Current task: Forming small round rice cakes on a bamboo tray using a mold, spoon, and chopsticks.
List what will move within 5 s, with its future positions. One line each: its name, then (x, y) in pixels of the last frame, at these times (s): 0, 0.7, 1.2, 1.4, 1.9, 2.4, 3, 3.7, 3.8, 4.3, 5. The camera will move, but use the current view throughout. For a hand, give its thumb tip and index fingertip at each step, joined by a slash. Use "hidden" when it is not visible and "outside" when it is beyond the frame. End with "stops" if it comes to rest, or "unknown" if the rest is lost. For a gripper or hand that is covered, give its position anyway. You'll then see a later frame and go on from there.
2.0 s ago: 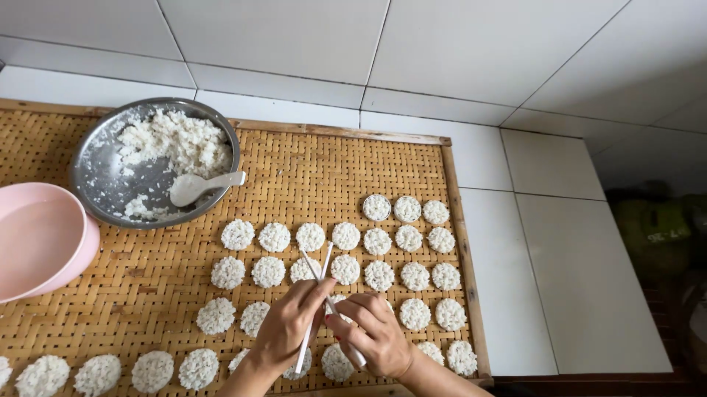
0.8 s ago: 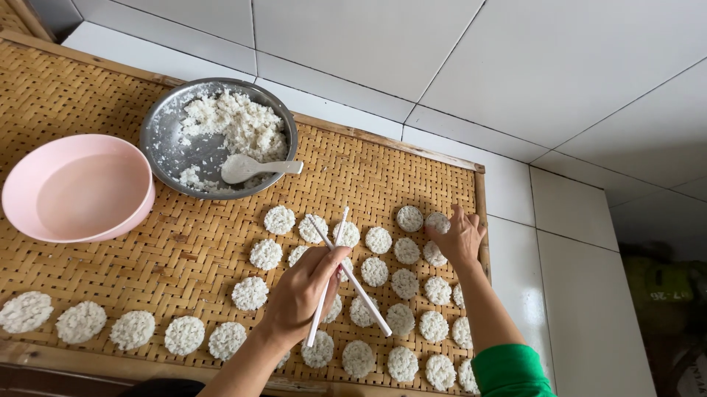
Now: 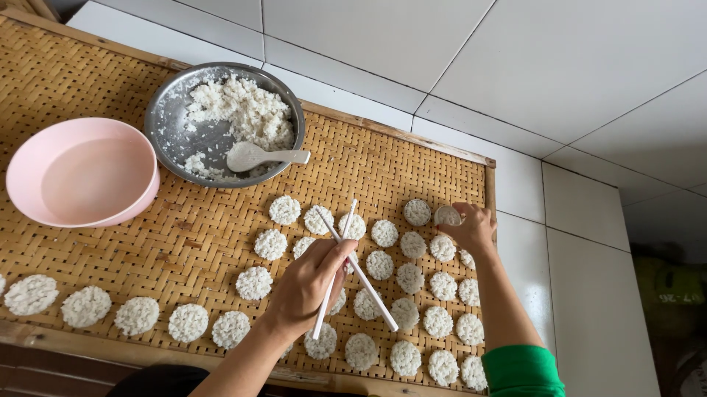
white chopstick: (335, 270) (335, 270) (333, 272) (331, 271) (278, 243) (210, 222) outside outside outside outside outside
white chopstick: (357, 269) (356, 268) (354, 270) (353, 268) (302, 235) (237, 213) outside outside outside outside outside
white plastic spoon: (263, 157) (263, 157) (263, 157) (263, 157) (263, 157) (263, 157) (263, 157) (224, 87) (212, 87) (218, 95) (199, 123)
small ring mold: (449, 217) (466, 224) (469, 218) (470, 213) (419, 198) (381, 197) stops
left hand: (342, 260)/(356, 240) (342, 261)/(355, 243) (340, 262)/(354, 244) (338, 262)/(352, 243) (286, 227)/(297, 206) (219, 206)/(228, 181) outside outside outside outside outside
right hand: (437, 229)/(451, 207) (456, 240)/(467, 214) (460, 231)/(470, 205) (465, 227)/(472, 202) (401, 208)/(421, 180) (372, 205)/(389, 183) (276, 199)/(266, 158) (241, 96)/(234, 96) (227, 91)/(214, 88) (235, 103)/(227, 97) (215, 111)/(199, 117)

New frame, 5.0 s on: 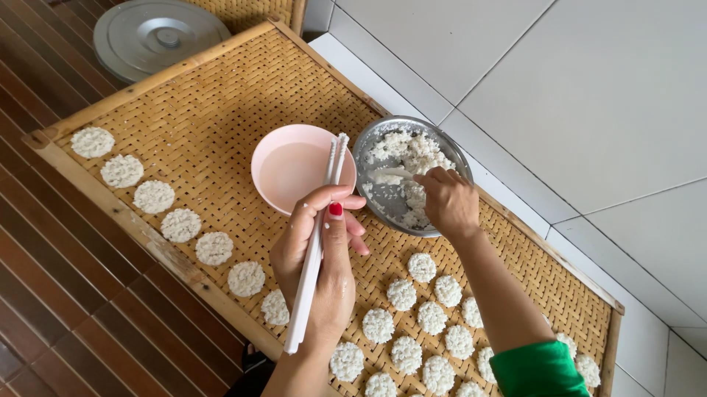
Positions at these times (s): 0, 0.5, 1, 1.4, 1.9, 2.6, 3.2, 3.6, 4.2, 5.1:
white chopstick: (312, 245) (311, 241) (311, 243) (313, 242) (316, 243) (343, 248) (350, 249) (345, 249) (379, 256) (472, 347)
white chopstick: (321, 239) (322, 236) (322, 237) (325, 236) (327, 239) (354, 246) (360, 245) (356, 246) (379, 250) (614, 360)
white plastic spoon: (400, 174) (416, 176) (394, 180) (384, 180) (409, 183) (552, 317) (556, 325) (535, 279) (423, 210) (441, 221)
scoop of sticky rice: hidden hidden (370, 170) (366, 167) (391, 169) (536, 295) (513, 303) stops
left hand: (341, 213)/(350, 192) (343, 210)/(351, 189) (342, 210)/(352, 189) (343, 209)/(356, 189) (346, 211)/(356, 193) (368, 227)/(383, 208) (375, 227)/(388, 211) (372, 225)/(385, 211) (408, 252)/(424, 243) (480, 334)/(496, 304)
right hand: (434, 176)/(417, 175) (445, 192)/(433, 179) (412, 195)/(404, 189) (401, 199)/(394, 187) (428, 207)/(426, 197) (574, 353)/(576, 338) (579, 359)/(576, 345) (553, 319)/(551, 303) (450, 215)/(445, 207) (645, 384)/(632, 374)

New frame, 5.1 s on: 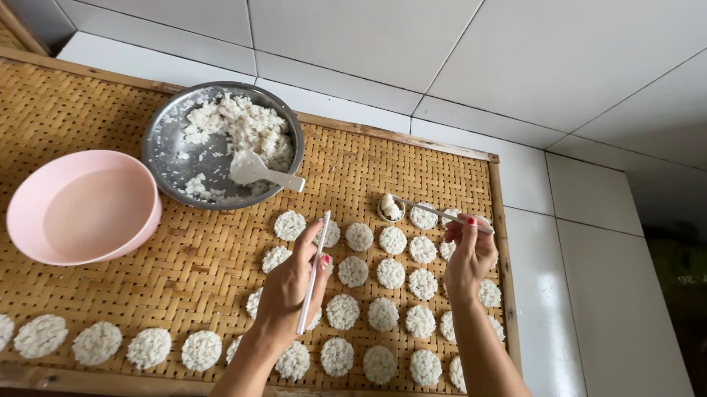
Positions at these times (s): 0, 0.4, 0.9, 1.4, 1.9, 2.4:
left hand: (321, 257)/(316, 224) (324, 256)/(323, 225) (322, 259)/(319, 234) (321, 256)/(319, 241) stops
right hand: (467, 220)/(457, 218) (455, 212)/(448, 213) (465, 210)/(455, 211) (470, 217)/(464, 217) stops

